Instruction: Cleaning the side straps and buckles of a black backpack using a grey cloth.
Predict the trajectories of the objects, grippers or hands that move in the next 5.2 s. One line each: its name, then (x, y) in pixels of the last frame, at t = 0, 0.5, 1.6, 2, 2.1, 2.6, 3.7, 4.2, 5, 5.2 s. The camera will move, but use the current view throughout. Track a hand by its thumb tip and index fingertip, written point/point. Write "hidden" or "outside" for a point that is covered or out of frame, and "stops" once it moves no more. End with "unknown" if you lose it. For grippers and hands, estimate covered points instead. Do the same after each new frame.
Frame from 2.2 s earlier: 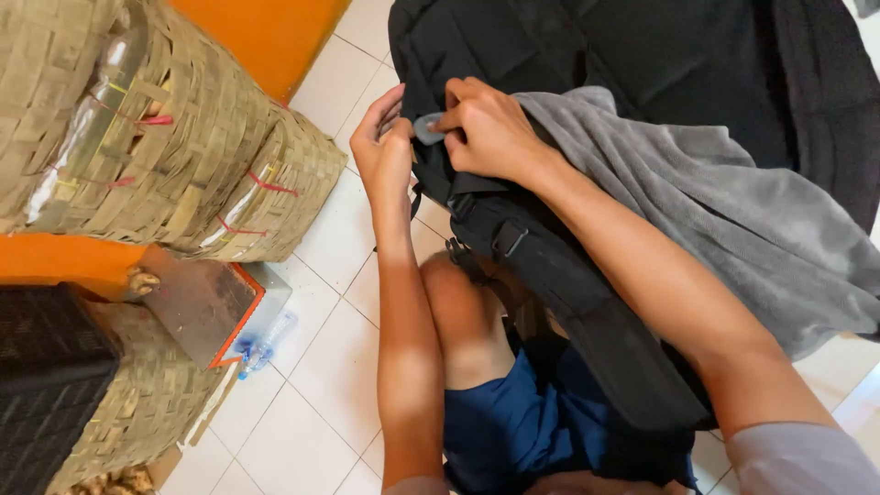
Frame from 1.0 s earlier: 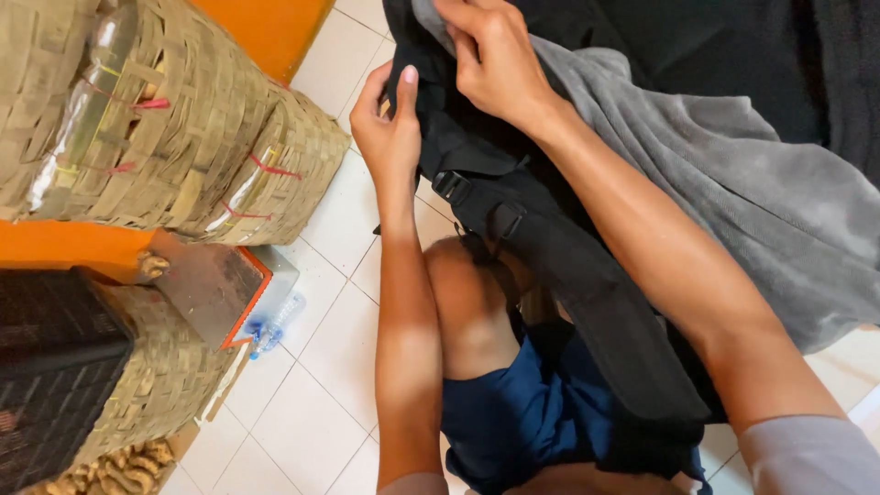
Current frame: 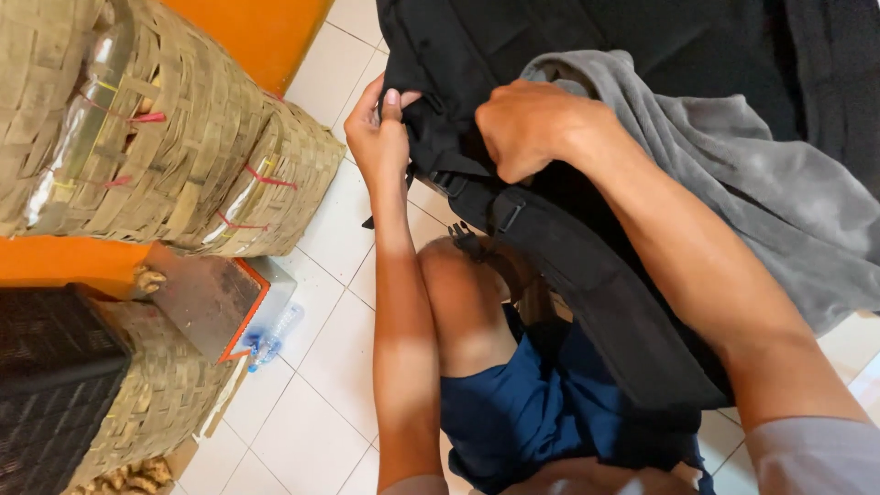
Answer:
grey cloth: (729, 179) (779, 210) hidden hidden hidden (714, 141) (715, 146) (750, 178) (766, 184) (750, 191)
black backpack: (584, 206) (593, 171) (589, 181) (602, 164) (618, 167) (631, 153) (598, 137) (607, 142) (571, 174) (571, 183)
left hand: (391, 96)/(397, 71) (489, 140)/(396, 25) (477, 154)/(475, 15) (576, 137)/(548, 99) (589, 158)/(568, 126) (437, 64)/(418, 48) (400, 85)/(410, 82) (402, 84)/(413, 80) (420, 78)/(432, 59) (465, 78)/(457, 34)
right hand: (521, 156)/(523, 163) (544, 121)/(507, 116) unknown

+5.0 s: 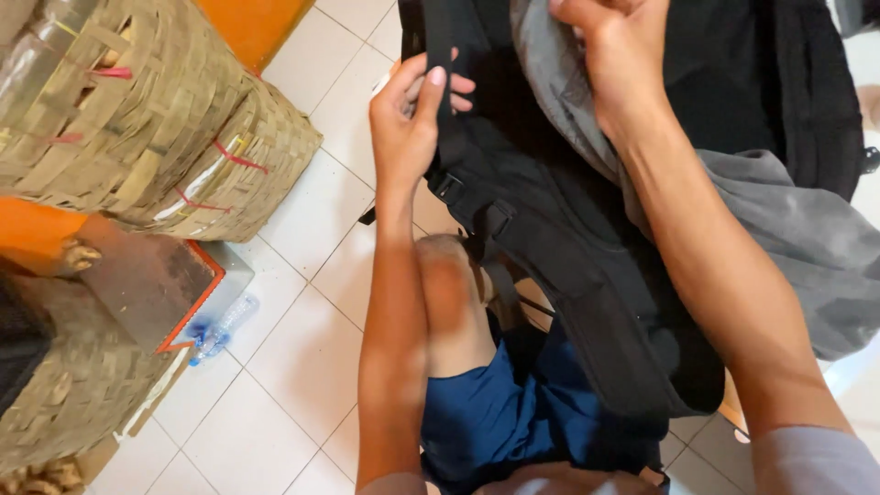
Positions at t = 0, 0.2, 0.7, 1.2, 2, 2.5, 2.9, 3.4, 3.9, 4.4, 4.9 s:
grey cloth: (756, 213) (747, 218) (754, 223) (761, 213) (763, 207) (738, 204) (746, 204) (760, 211) (759, 211) (776, 208) (774, 210)
black backpack: (577, 186) (577, 194) (590, 199) (595, 204) (587, 200) (586, 198) (588, 201) (598, 195) (603, 194) stops
left hand: (439, 70)/(452, 53) (487, 76)/(482, 31) (484, 65)/(472, 25) (527, 83)/(499, 19) (471, 55)/(477, 38) (470, 57)/(496, 33) (481, 55)/(487, 20) (541, 104)/(533, 118) (550, 84)/(536, 63) (497, 57)/(501, 31) (469, 48)/(478, 31)
right hand: (553, 11)/(586, 16) (535, 31)/(550, 26) (519, 75)/(509, 38) (510, 55)/(529, 37) (524, 27)/(531, 30) (478, 95)/(499, 67) (497, 69)/(509, 65) (574, 9)/(610, 19) (554, 27)/(608, 23) (523, 54)/(540, 26) (518, 59)/(532, 26)

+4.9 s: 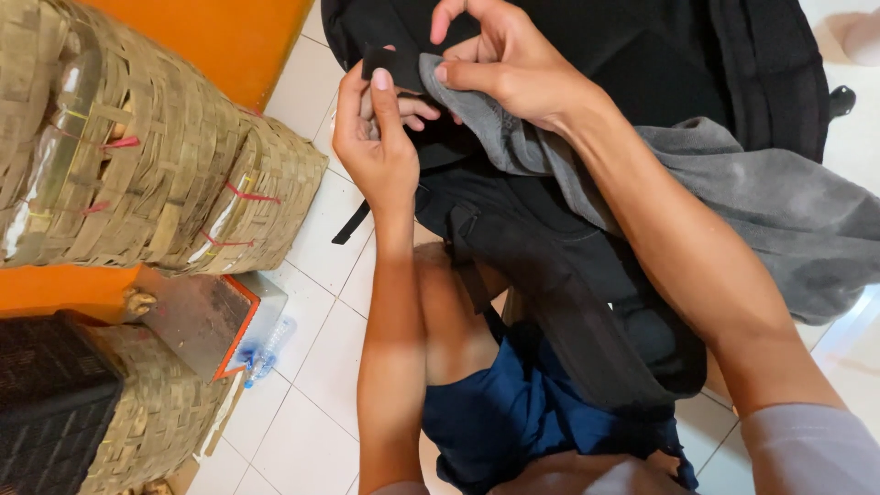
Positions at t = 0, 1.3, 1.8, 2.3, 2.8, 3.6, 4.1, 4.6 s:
left hand: (378, 77)/(389, 57) (335, 84)/(362, 75) (327, 88)/(356, 86) (422, 87)/(387, 42) (470, 122)/(432, 51) (425, 87)/(430, 61) (422, 92)/(416, 66) (439, 91)/(419, 80)
right hand: (434, 75)/(439, 41) (431, 127)/(419, 96) (434, 150)/(423, 123) (476, 10)/(505, 7) (436, 85)/(435, 46) (444, 90)/(430, 34) (439, 84)/(427, 50) (486, 3)/(488, 12)

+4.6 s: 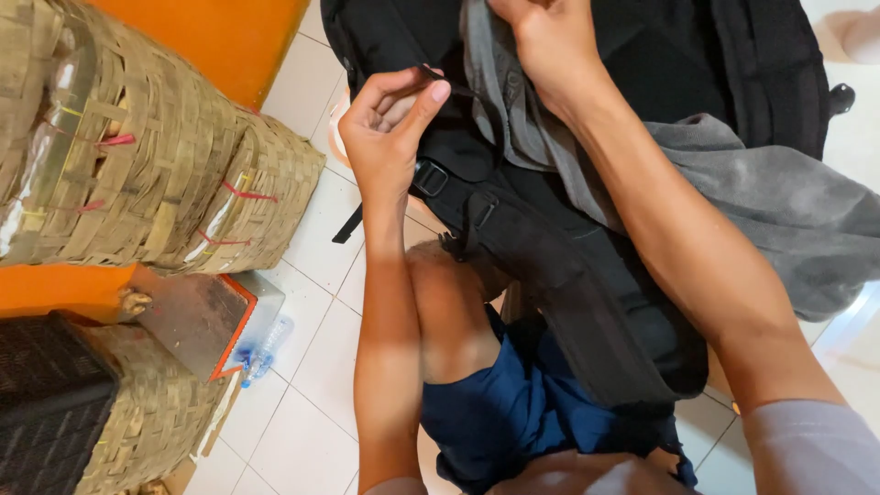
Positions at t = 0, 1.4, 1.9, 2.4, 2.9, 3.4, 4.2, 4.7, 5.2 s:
left hand: (444, 89)/(424, 78) (430, 87)/(424, 78) (435, 91)/(427, 63) (434, 89)/(421, 58) (424, 79)/(399, 59) (408, 76)/(417, 74) (400, 76)/(410, 67) (392, 68)/(403, 53) (401, 69)/(413, 59)
right hand: (491, 1)/(493, 10) (454, 64)/(449, 70) (437, 73)/(437, 80) (433, 74)/(438, 76) (436, 54)/(446, 54) (438, 66)/(443, 59) (453, 83)/(451, 80) (434, 69)/(442, 42) (440, 82)/(446, 82)

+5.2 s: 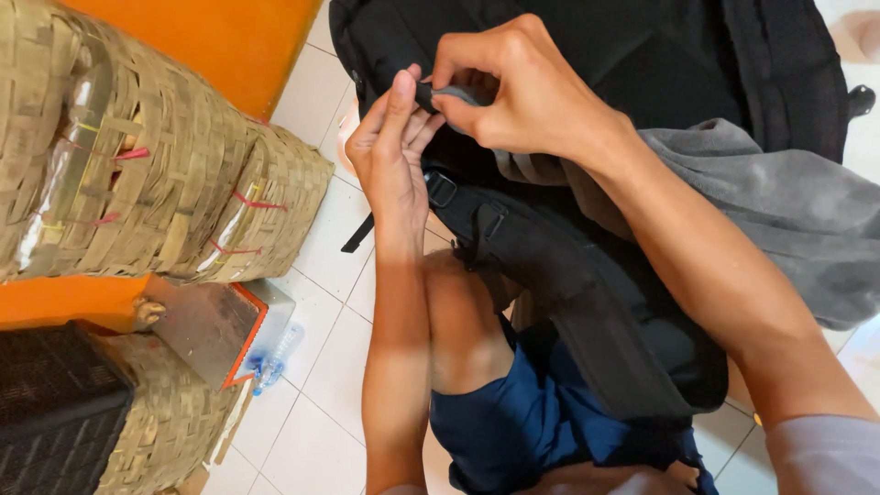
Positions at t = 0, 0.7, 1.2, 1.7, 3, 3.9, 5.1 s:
left hand: (403, 81)/(415, 71) (399, 74)/(416, 57) (413, 81)/(411, 59) (413, 81)/(409, 65) (390, 84)/(389, 52) (431, 104)/(416, 67) (421, 98)/(407, 66)
right hand: (442, 94)/(448, 94) (454, 82)/(436, 78) (449, 86)/(443, 77) (448, 78)/(437, 39) (438, 72)/(435, 59) (457, 89)/(467, 73) (444, 80)/(449, 66)

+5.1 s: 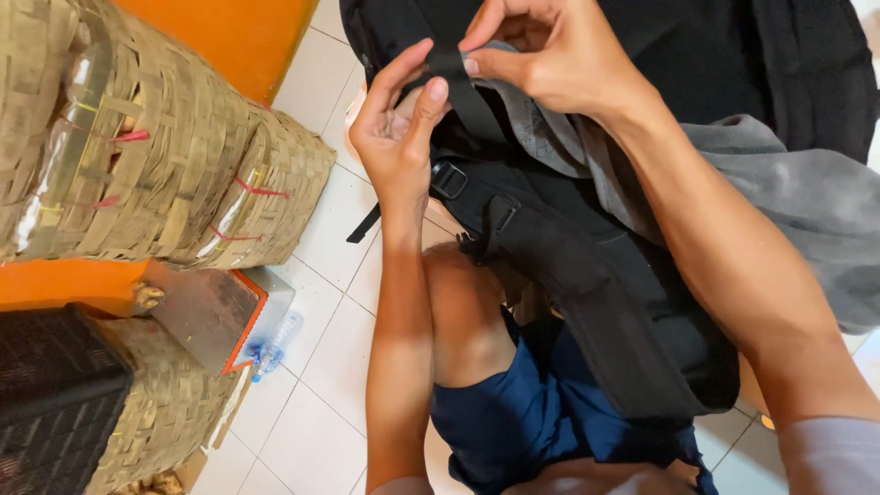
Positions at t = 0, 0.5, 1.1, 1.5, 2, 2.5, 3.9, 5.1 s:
grey cloth: (749, 179) (738, 177) (753, 178) (741, 178) (738, 175) (747, 176) (752, 172) (674, 169)
black backpack: (575, 193) (573, 193) (574, 192) (572, 194) (576, 193) (582, 205) (579, 192) (578, 170)
left hand: (439, 85)/(424, 52) (420, 78)/(420, 59) (436, 88)/(433, 70) (439, 87)/(440, 77) (433, 72)/(464, 98) (435, 76)/(445, 102) (357, 72)/(411, 79) (421, 69)/(457, 73)
right hand: (461, 67)/(468, 53) (454, 64)/(457, 56) (463, 71)/(479, 54) (451, 101)/(448, 67) (476, 64)/(460, 66) (469, 60)/(454, 42) (473, 6)/(484, 2) (514, 14)/(522, 0)

